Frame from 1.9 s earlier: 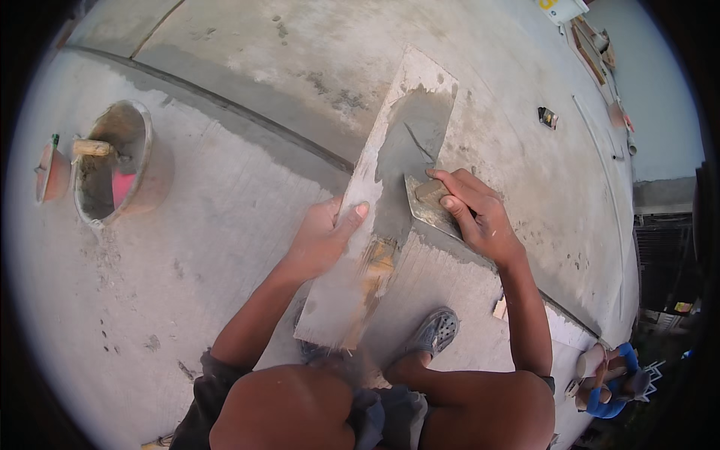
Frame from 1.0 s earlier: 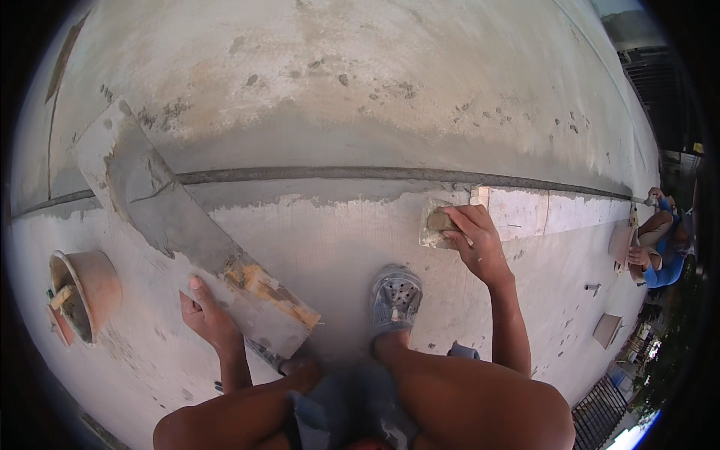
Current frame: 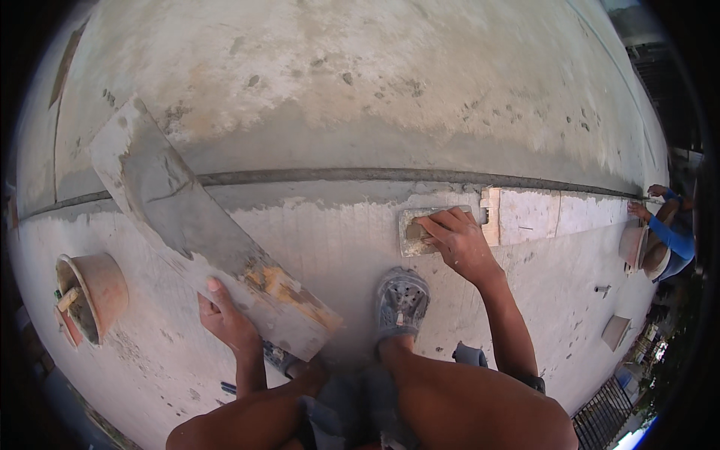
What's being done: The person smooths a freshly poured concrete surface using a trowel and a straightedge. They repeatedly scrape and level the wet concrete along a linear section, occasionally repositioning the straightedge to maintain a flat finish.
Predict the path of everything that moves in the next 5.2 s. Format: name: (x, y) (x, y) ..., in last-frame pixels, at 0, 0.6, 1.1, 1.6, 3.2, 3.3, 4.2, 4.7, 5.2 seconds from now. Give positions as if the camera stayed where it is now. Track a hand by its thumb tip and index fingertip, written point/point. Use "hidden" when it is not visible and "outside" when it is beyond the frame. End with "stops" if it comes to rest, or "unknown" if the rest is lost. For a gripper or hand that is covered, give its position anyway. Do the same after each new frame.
wooden board with mortar: (202, 234) (195, 235) (191, 235) (238, 223) (150, 299) (150, 300) (154, 294) (155, 297) (160, 290)
metal trowel with wooden handle: (435, 231) (438, 204) (416, 234) (317, 238) (222, 176) (227, 178) (244, 175) (292, 168) (293, 170)
left hand: (209, 281)/(213, 265) (207, 282)/(209, 265) (209, 283)/(211, 265) (225, 260)/(245, 248) (157, 332)/(165, 322) (158, 333)/(166, 322) (162, 331)/(169, 317) (162, 334)/(170, 322) (169, 327)/(175, 312)
right hand: (434, 238)/(422, 218) (432, 218)/(421, 195) (419, 240)/(407, 218) (333, 252)/(304, 230) (212, 162)/(222, 160) (216, 165)/(226, 163) (233, 160)/(252, 165) (277, 156)/(287, 154) (282, 159)/(292, 155)

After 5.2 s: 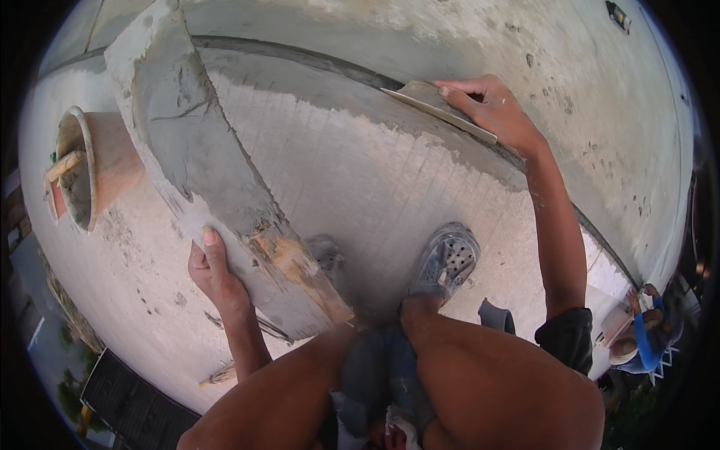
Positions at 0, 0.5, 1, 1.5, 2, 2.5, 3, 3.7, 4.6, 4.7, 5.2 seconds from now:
wooden board with mortar: (205, 178) (226, 166) (222, 172) (244, 158) (259, 148) (261, 148) (267, 139) (275, 133) (287, 129) stops
metal trowel with wooden handle: (442, 107) (429, 95) (476, 121) (471, 124) (480, 127) (533, 161) (519, 159) (524, 166) (560, 191) (564, 191) (569, 199)
left hand: (204, 233)/(212, 211) (218, 224)/(226, 203) (218, 228)/(224, 207) (241, 218)/(247, 196) (252, 209)/(258, 188) (250, 205)/(257, 186) (254, 201)/(263, 183) (256, 195)/(267, 181) (267, 190)/(278, 175) stops
right hand: (446, 92)/(442, 90) (433, 82)/(429, 76) (477, 102)/(468, 103) (476, 111)/(467, 105) (488, 115)/(481, 107) (534, 147)/(526, 142) (523, 147)/(515, 141) (529, 156)/(520, 147) (562, 180)/(555, 173) (566, 181)/(559, 175) (572, 192)/(566, 186)

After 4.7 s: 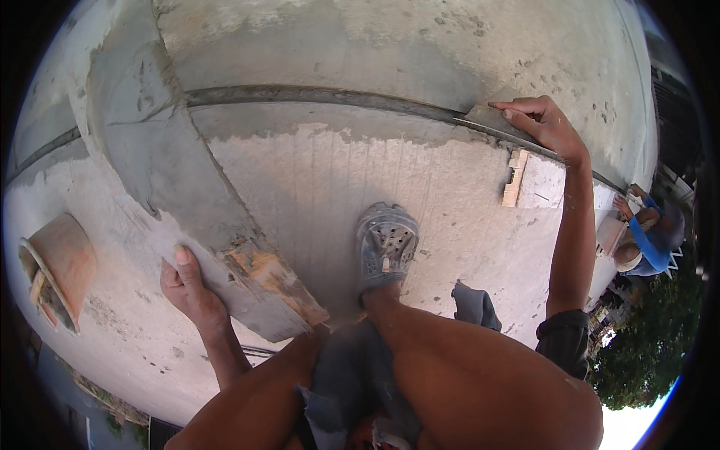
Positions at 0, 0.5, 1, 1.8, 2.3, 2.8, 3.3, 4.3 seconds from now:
wooden board with mortar: (170, 184) (171, 181) (231, 158) (304, 152) (362, 152) (157, 198) (155, 209) (296, 146)
metal trowel with wooden handle: (503, 125) (513, 132) (330, 181) (457, 199) (479, 227) (526, 218) (443, 216) (414, 157)
left hand: (172, 250)/(183, 227) (173, 249)/(183, 227) (216, 225)/(233, 202) (248, 227)/(273, 206) (311, 226)/(323, 197) (175, 263)/(178, 239) (185, 286)/(185, 257) (313, 251)/(299, 223)
right hand: (501, 114)/(492, 108) (514, 122)/(506, 117) (361, 194)/(355, 129) (439, 185)/(430, 176) (496, 219)/(477, 212) (542, 212)/(521, 192) (447, 192)/(425, 193) (410, 174)/(435, 104)

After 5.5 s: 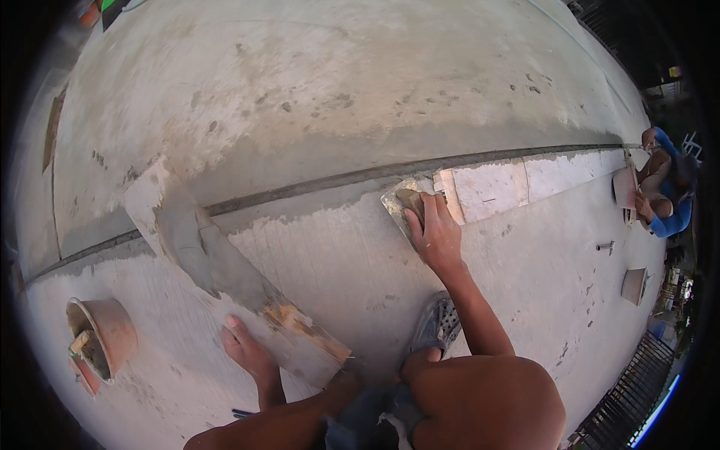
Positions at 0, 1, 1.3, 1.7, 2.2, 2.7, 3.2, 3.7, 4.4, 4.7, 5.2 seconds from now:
wooden board with mortar: (227, 281) (255, 274) (289, 250) (302, 248) (250, 272) (234, 277) (239, 272) (307, 246) (313, 247) (305, 248) (243, 270)
metal trowel with wooden handle: (411, 214) (394, 253) (367, 262) (371, 292) (413, 231) (400, 214) (399, 229) (328, 234) (371, 222) (385, 301) (405, 230)
left hand: (227, 319)/(242, 310) (254, 318)/(264, 307) (289, 306)/(295, 299) (299, 309)/(298, 301) (247, 316)/(256, 309) (236, 323)/(243, 311) (244, 319)/(251, 308) (290, 293)/(297, 288) (294, 298)/(298, 288) (291, 301)/(295, 294) (241, 311)/(249, 303)
right hand: (409, 213)/(422, 198) (387, 251)/(395, 229) (362, 279)/(364, 238) (366, 289)/(355, 264) (411, 229)/(419, 212) (397, 219)/(406, 201) (395, 226)/(403, 211) (335, 251)/(339, 216) (367, 233)/(368, 201) (380, 297)/(370, 280) (407, 232)/(412, 213)

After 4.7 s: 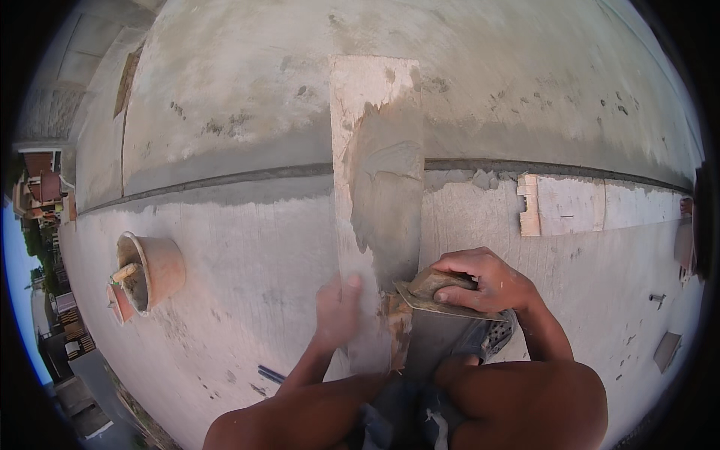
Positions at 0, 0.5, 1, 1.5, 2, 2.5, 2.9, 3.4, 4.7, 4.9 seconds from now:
wooden board with mortar: (378, 225) (310, 234) (303, 240) (302, 241) (307, 241) (309, 233) (319, 228) (380, 214) (314, 235) (313, 237)
metal trowel with wooden handle: (446, 295) (481, 228) (483, 194) (493, 193) (490, 192) (473, 190) (453, 244) (416, 205) (478, 218) (478, 227)
left hand: (352, 274)/(357, 268) (298, 274)/(308, 268) (295, 279)/(300, 268) (294, 280)/(301, 269) (296, 279)/(303, 268) (301, 280)/(305, 268) (311, 277)/(317, 268) (364, 286)/(361, 275) (309, 285)/(310, 271) (308, 283)/(310, 270)
right hand: (442, 290)/(436, 271) (482, 230)/(491, 212) (476, 204)/(478, 184) (486, 203)/(487, 182) (486, 198)/(485, 178) (469, 197)/(467, 176) (455, 250)/(452, 225) (419, 205)/(429, 175) (476, 214)/(491, 206) (479, 219)/(496, 211)

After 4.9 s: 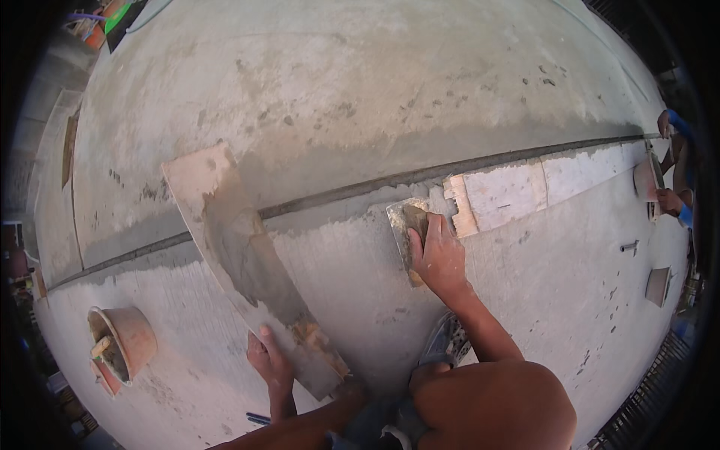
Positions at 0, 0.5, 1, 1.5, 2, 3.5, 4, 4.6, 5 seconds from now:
wooden board with mortar: (255, 281) (257, 276) (262, 275) (257, 276) (277, 265) (262, 279) (250, 278) (256, 278) (259, 275)
metal trowel with wooden handle: (413, 236) (402, 232) (377, 238) (365, 240) (356, 241) (411, 227) (381, 234) (368, 238) (413, 218)
left hand: (260, 325)/(261, 312) (264, 325)/(266, 312) (268, 325)/(269, 311) (267, 327)/(270, 314) (272, 313)/(280, 304) (261, 320)/(263, 306) (254, 321)/(258, 307) (259, 321)/(264, 309) (262, 320)/(265, 307)
right hand: (412, 229)/(428, 217) (404, 223)/(416, 207) (380, 228)/(392, 214) (371, 227)/(382, 211) (356, 246)/(356, 219) (412, 224)/(424, 207) (385, 228)/(396, 210) (373, 229)/(386, 214) (409, 211)/(424, 201)

